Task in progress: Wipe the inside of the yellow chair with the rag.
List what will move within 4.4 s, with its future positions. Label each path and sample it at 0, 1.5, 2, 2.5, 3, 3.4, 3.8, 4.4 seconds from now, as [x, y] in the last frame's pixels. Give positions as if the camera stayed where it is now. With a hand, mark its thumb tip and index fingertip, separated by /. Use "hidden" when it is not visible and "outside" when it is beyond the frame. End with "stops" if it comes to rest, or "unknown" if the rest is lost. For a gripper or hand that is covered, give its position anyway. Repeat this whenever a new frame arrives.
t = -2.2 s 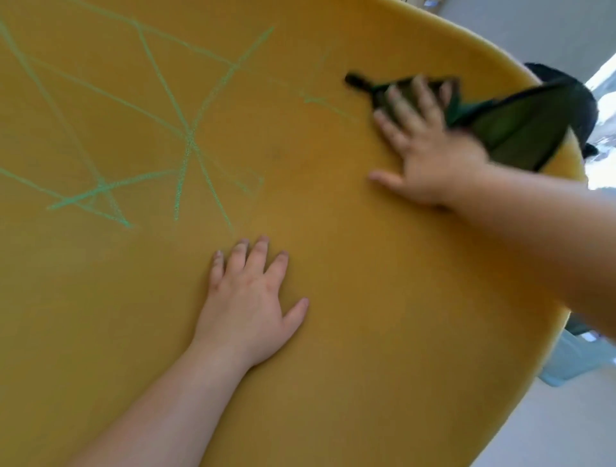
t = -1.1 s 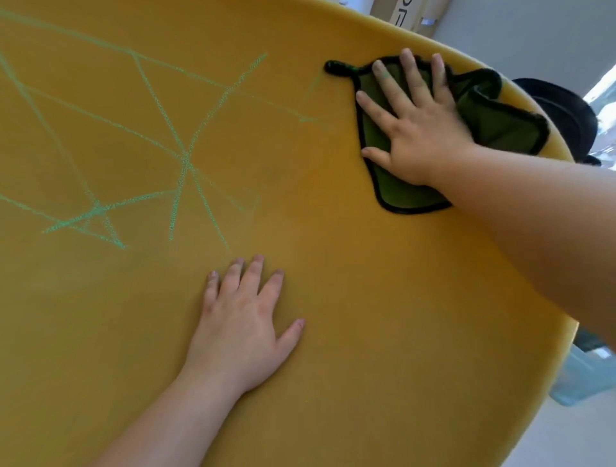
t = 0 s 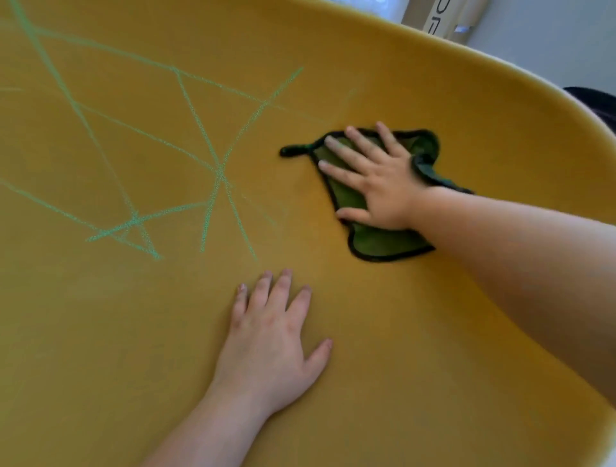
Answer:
green rag with black trim: [380, 193] [371, 230] [385, 244] [241, 299] [236, 273] [354, 233] [255, 375] [228, 352]
left hand: [332, 336]/[307, 283] [306, 349]/[283, 303] [150, 348]/[97, 291] [145, 349]/[96, 296] [144, 348]/[98, 302] [146, 347]/[103, 299] [136, 343]/[100, 298] [108, 329]/[93, 299]
right hand: [335, 206]/[323, 152] [310, 230]/[328, 186] [331, 238]/[356, 193] [183, 298]/[197, 236] [171, 264]/[202, 213] [301, 235]/[317, 189] [191, 399]/[189, 324] [146, 365]/[169, 295]

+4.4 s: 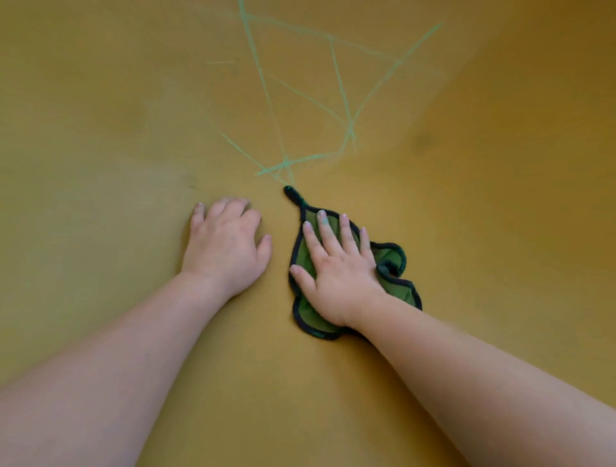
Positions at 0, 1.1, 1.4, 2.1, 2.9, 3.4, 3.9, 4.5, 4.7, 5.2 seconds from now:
green rag with black trim: [346, 272] [411, 165] [312, 206] [335, 177] [348, 191] [404, 208] [212, 219] [193, 184] [270, 140] [212, 164]
left hand: [269, 236]/[258, 216] [209, 241]/[192, 182] [210, 235]/[195, 183] [214, 233]/[195, 185] [190, 225]/[198, 191] [140, 220]/[154, 184] [80, 143]/[117, 83] [115, 113]/outside [116, 112]/outside [120, 114]/outside
right hand: [291, 266]/[306, 222] [360, 156]/[391, 116] [262, 191]/[291, 149] [300, 155]/[343, 128] [308, 174]/[348, 144] [348, 197]/[374, 161] [153, 222]/[153, 171] [127, 186]/[129, 134] [220, 155]/[215, 108] [161, 180]/[154, 129]

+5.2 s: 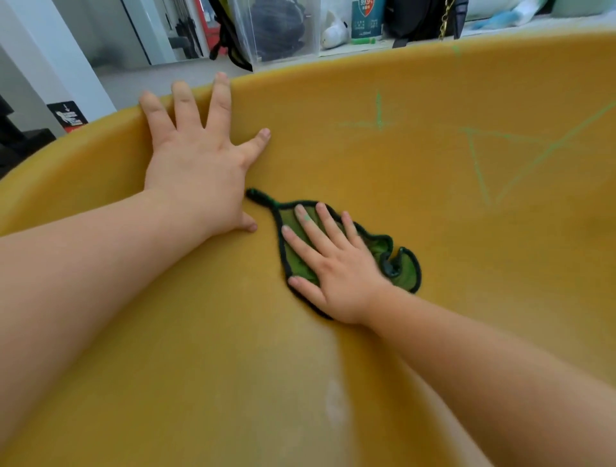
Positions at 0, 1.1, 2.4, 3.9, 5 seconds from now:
green rag with black trim: [339, 258] [396, 137] outside [496, 143] [550, 196]
left hand: [269, 223]/[271, 123] [270, 224]/[271, 123] [401, 297]/[372, 229] [409, 309]/[372, 243] [414, 306]/[381, 234]
right hand: [292, 275]/[288, 227] [321, 149]/[339, 94] [587, 209]/outside [435, 140]/[446, 90] [497, 189]/[514, 145]

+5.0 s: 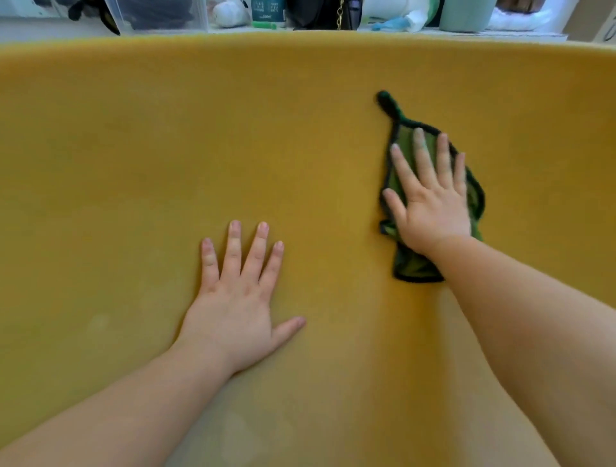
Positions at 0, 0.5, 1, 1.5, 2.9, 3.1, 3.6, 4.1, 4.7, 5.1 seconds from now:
green rag with black trim: [431, 197] [389, 345] outside outside [278, 428] outside [168, 414] [333, 426] [203, 219] [38, 116]
left hand: [308, 314]/[276, 238] [307, 315]/[273, 240] [383, 349]/[355, 289] [374, 358]/[349, 304] [139, 335]/[153, 236] [48, 345]/[86, 236] outside outside outside outside
right hand: [388, 190]/[402, 147] [329, 342]/[330, 291] outside outside [191, 429]/[208, 352] outside/[321, 454] [112, 363]/[171, 313] [296, 358]/[340, 332] [153, 202]/[196, 180] outside/[32, 54]

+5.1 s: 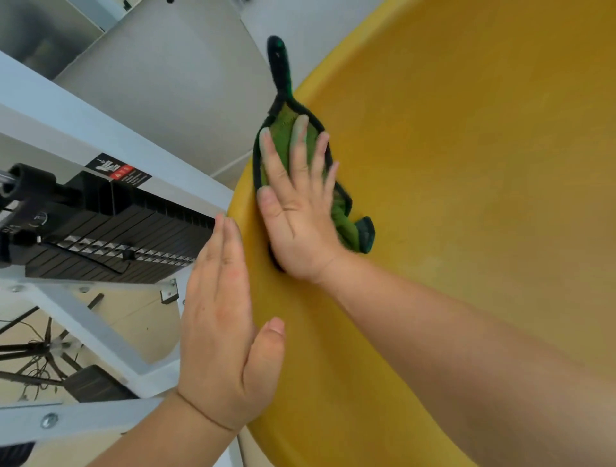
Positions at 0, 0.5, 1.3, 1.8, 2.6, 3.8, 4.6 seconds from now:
green rag with black trim: [303, 178] [318, 302] [420, 376] outside [432, 309] [425, 216] [550, 348]
yellow plastic chair: [472, 250] [472, 250] [472, 250] [472, 250] [472, 250] [472, 250] outside
left hand: [276, 304]/[236, 218] [262, 306]/[218, 226] [323, 364]/[228, 281] outside outside/[345, 389] outside/[340, 418] [393, 382]/[393, 259]
right hand: [259, 187]/[272, 130] [273, 311]/[277, 266] [365, 356]/[379, 315] [371, 390]/[370, 330] [331, 385]/[338, 282] [347, 284]/[354, 213] [426, 330]/[493, 214]

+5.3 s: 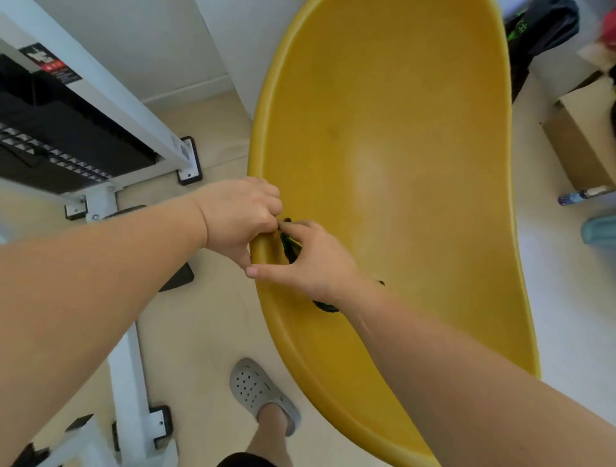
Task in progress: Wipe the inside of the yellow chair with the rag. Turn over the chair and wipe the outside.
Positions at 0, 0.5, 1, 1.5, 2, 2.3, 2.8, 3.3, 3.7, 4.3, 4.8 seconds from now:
green rag with black trim: [306, 265] [301, 304] [439, 276] [426, 253] [494, 156] [527, 131] [537, 144] [554, 266] [540, 211] [516, 181] [532, 163]
yellow plastic chair: [395, 212] [303, 186] [299, 172] [302, 171] [307, 143] [313, 144] [327, 136] [338, 136] [433, 136] [536, 202] [560, 198]
left hand: [258, 275]/[256, 236] [295, 349]/[263, 314] [261, 284]/[236, 261] [286, 297]/[249, 278] [373, 247]/[328, 245] [413, 233]/[373, 229] [415, 229]/[377, 228] [421, 231]/[380, 222] [532, 195]/[506, 163] [572, 160]/[562, 103] [605, 126]/[597, 73]
right hand: [248, 266]/[270, 226] [294, 341]/[309, 317] [350, 305]/[354, 289] [356, 292]/[368, 268] [437, 217]/[443, 198] [470, 200]/[464, 183] [502, 197]/[504, 188] [537, 218]/[548, 216] [554, 204]/[558, 215] [526, 167]/[530, 175] [571, 140]/[559, 126]

